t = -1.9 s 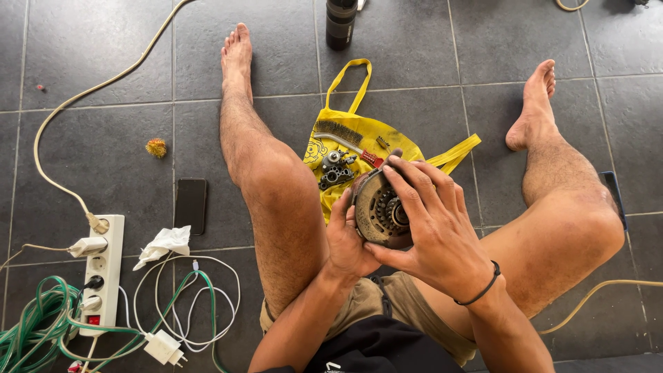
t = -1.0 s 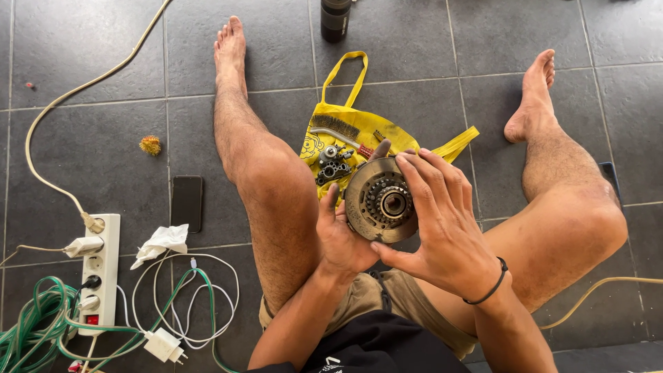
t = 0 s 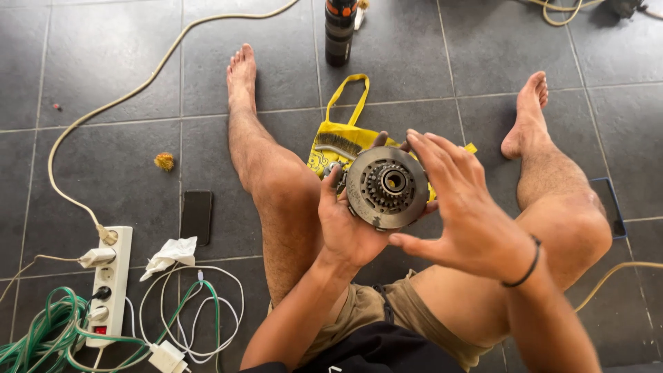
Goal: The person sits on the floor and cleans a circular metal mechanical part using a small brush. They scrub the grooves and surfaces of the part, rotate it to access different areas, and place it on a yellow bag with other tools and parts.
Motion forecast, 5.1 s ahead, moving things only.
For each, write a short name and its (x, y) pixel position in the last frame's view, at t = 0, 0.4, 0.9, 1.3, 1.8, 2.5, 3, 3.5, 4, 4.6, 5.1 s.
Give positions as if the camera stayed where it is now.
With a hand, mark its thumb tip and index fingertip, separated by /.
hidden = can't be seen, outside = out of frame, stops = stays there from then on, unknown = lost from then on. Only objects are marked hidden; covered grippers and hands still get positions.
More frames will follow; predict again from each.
round metal clutch plate with gear: (387, 188) (407, 150) (394, 139) (410, 112) (410, 127) (410, 139) (444, 146) (441, 171) (449, 190) (453, 193) (462, 196)
left hand: (340, 163)/(386, 133) (339, 106)/(411, 111) (336, 99)/(404, 104) (359, 63)/(431, 86) (356, 88)/(418, 89) (395, 135)/(405, 86) (456, 208)/(420, 90) (455, 223)/(447, 108) (455, 240)/(470, 131) (465, 240)/(482, 137) (469, 241)/(487, 145)
right hand: (389, 240)/(411, 138) (403, 190)/(378, 99) (401, 185)/(376, 89) (408, 159)/(414, 68) (403, 179)/(409, 79) (413, 157)/(416, 112) (470, 168)/(445, 135) (422, 196)/(438, 179) (434, 191)/(448, 172) (441, 197)/(449, 180) (440, 179)/(447, 154)

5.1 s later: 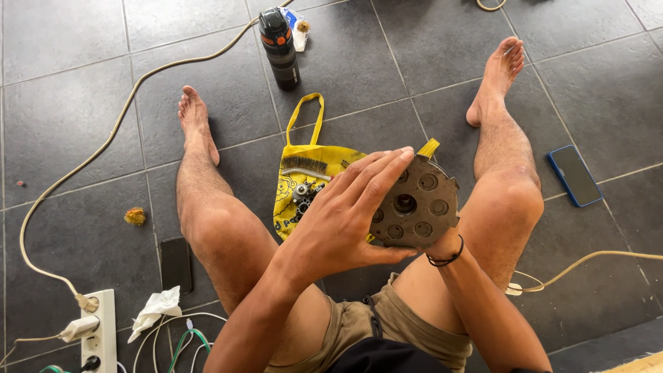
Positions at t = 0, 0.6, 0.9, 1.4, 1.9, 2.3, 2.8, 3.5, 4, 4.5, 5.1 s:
round metal clutch plate with gear: (411, 203) (345, 228) (328, 240) (356, 252) (394, 186) (386, 167) (385, 168) (347, 211) (349, 217) stops
left hand: (418, 250)/(408, 157) (352, 240)/(333, 201) (304, 235)/(326, 220) (338, 237)/(349, 221) (316, 313)/(304, 290) (298, 300)/(290, 295) (261, 247)/(253, 247) (339, 213)/(336, 208) (334, 216)/(329, 209) (326, 218)/(320, 206) (326, 219)/(319, 205)
right hand: (394, 187)/(398, 161) (353, 232)/(349, 221) (329, 258)/(341, 233) (342, 285)/(346, 218) (380, 208)/(393, 156) (372, 187)/(389, 139) (369, 184)/(388, 139) (340, 228)/(353, 176) (348, 225)/(360, 186) (366, 212)/(367, 198) (367, 204)/(366, 194)

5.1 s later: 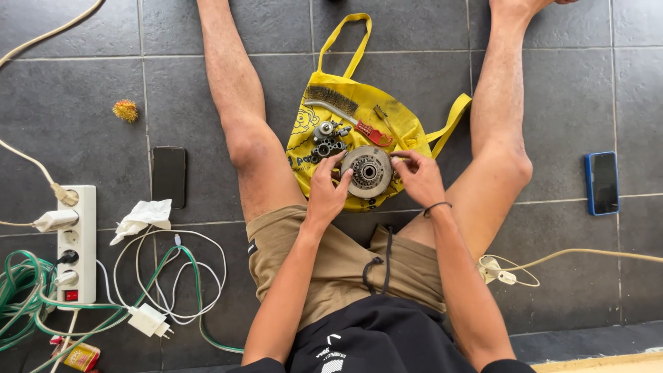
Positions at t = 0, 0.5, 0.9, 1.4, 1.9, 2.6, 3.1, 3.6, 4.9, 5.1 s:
small yellow-handled brush: (392, 130) (398, 125) (410, 172) (390, 167) (389, 175) (389, 163) (392, 174) (392, 182) (391, 163) (391, 163)
left hand: (349, 168)/(344, 151) (383, 198)/(357, 147) (383, 197)/(354, 145) (381, 195)/(356, 144) (381, 196)/(356, 144) (381, 196)/(356, 144) (381, 195)/(356, 143) (380, 197)/(357, 144) stops
right hand: (393, 161)/(394, 150) (400, 139)/(403, 125) (416, 190)/(415, 165) (394, 191)/(388, 165) (400, 201)/(392, 175) (399, 188)/(391, 161) (400, 196)/(391, 170) (404, 207)/(395, 181) (399, 186)/(389, 161) (400, 186)/(390, 160)

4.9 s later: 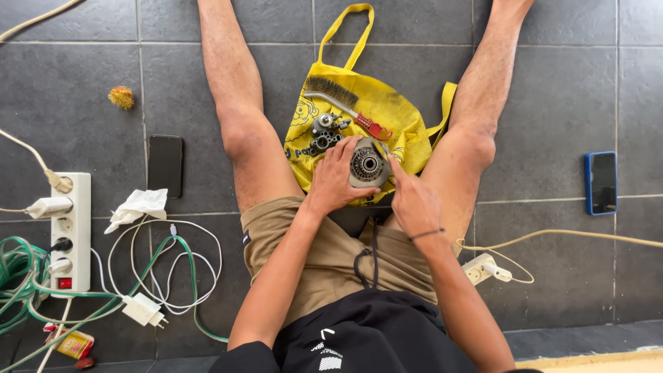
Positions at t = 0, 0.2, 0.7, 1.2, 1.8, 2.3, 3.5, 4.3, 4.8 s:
small yellow-handled brush: (391, 159) (390, 159) (383, 147) (392, 169) (397, 178) (397, 178) (400, 173) (401, 170) (399, 177)
left hand: (377, 194)/(361, 137) (376, 195)/(362, 138) (377, 194)/(360, 136) (378, 190)/(351, 139) (380, 185)/(347, 145) (380, 186)/(352, 145) (372, 180)/(356, 143) (365, 178)/(357, 138) (363, 178)/(354, 138)
right hand: (398, 182)/(389, 156) (399, 182)/(390, 156) (395, 168)/(386, 143) (402, 192)/(393, 166) (407, 198)/(398, 173) (408, 203)/(400, 178) (409, 196)/(400, 170) (411, 192)/(399, 169) (408, 202)/(400, 176)

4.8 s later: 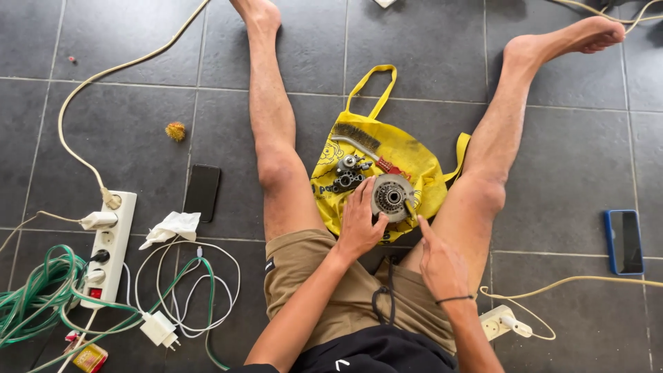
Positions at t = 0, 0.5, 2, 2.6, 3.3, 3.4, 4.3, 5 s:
small yellow-handled brush: (416, 216) (418, 213) (411, 184) (411, 184) (418, 196) (412, 185) (419, 198) (427, 215)
left hand: (382, 214)/(375, 176) (403, 217)/(375, 175) (396, 217)/(386, 170) (396, 217)/(388, 170) (392, 217)/(382, 174) (393, 216)/(382, 173) (407, 216)/(378, 172) (403, 218)/(379, 172)
right hand: (424, 240)/(417, 214) (431, 235)/(420, 213) (423, 207)/(411, 185) (424, 208)/(412, 186) (429, 218)/(417, 196) (424, 206)/(413, 185) (427, 221)/(417, 198) (438, 234)/(429, 212)

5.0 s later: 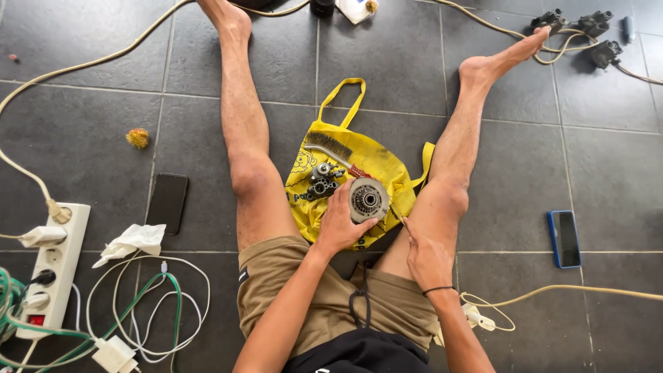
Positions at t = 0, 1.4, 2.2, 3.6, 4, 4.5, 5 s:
round metal clutch plate with gear: (368, 201) (370, 197) (368, 196) (380, 186) (382, 201) (379, 199) (370, 197)
small yellow-handled brush: (401, 218) (396, 208) (393, 209) (441, 203) (404, 182) (392, 180) (378, 184)
left hand: (379, 221)/(356, 177) (378, 217)/(356, 173) (377, 217)/(355, 173) (394, 209)/(384, 162) (403, 229)/(399, 164) (400, 229)/(395, 171) (369, 236)/(361, 177)
right hand: (411, 235)/(403, 215) (409, 228)/(398, 210) (405, 228)/(394, 208) (430, 214)/(431, 200) (394, 208)/(402, 181) (380, 221)/(397, 178) (359, 221)/(389, 165)

